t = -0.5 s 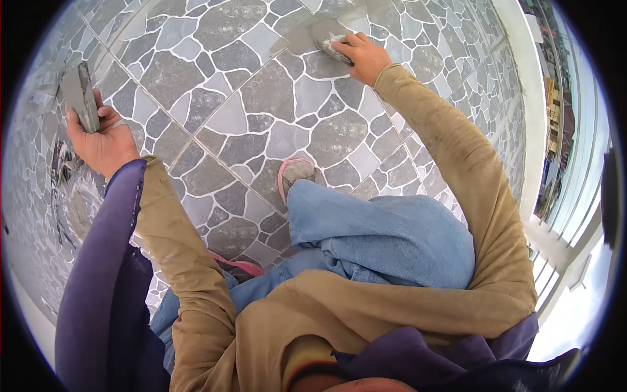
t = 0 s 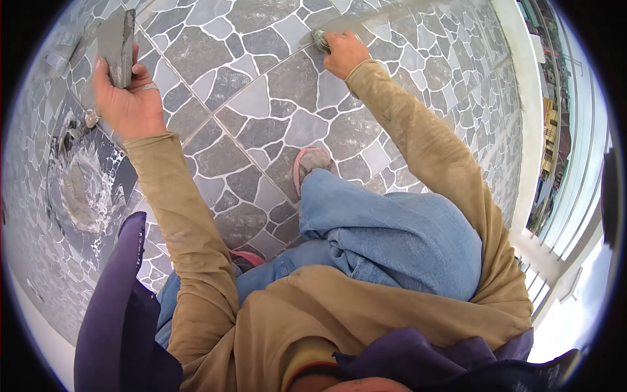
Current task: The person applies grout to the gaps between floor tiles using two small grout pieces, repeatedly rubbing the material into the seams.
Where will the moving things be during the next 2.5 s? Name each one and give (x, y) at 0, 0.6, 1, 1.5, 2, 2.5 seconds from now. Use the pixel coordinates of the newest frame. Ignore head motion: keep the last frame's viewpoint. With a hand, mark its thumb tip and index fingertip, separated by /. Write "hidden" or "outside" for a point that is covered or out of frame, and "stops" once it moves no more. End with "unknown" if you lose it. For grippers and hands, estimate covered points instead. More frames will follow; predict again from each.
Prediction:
grout-covered flat rubber spreader: (117, 47) (248, 72) (268, 65) (234, 30) (245, 45) (193, 36)
grout-covered flat rubber spreader: (321, 41) (319, 16) (315, 50) (348, 46) (358, 7) hidden
left hand: (101, 63)/(105, 49) (220, 72)/(234, 65) (247, 61)/(259, 48) (235, 50)/(222, 26) (226, 53)/(225, 34) (187, 45)/(177, 44)
right hand: (331, 54)/(327, 44) (329, 39)/(316, 12) (339, 61)/(310, 45) (361, 47)/(351, 39) (377, 4)/(364, 3) outside

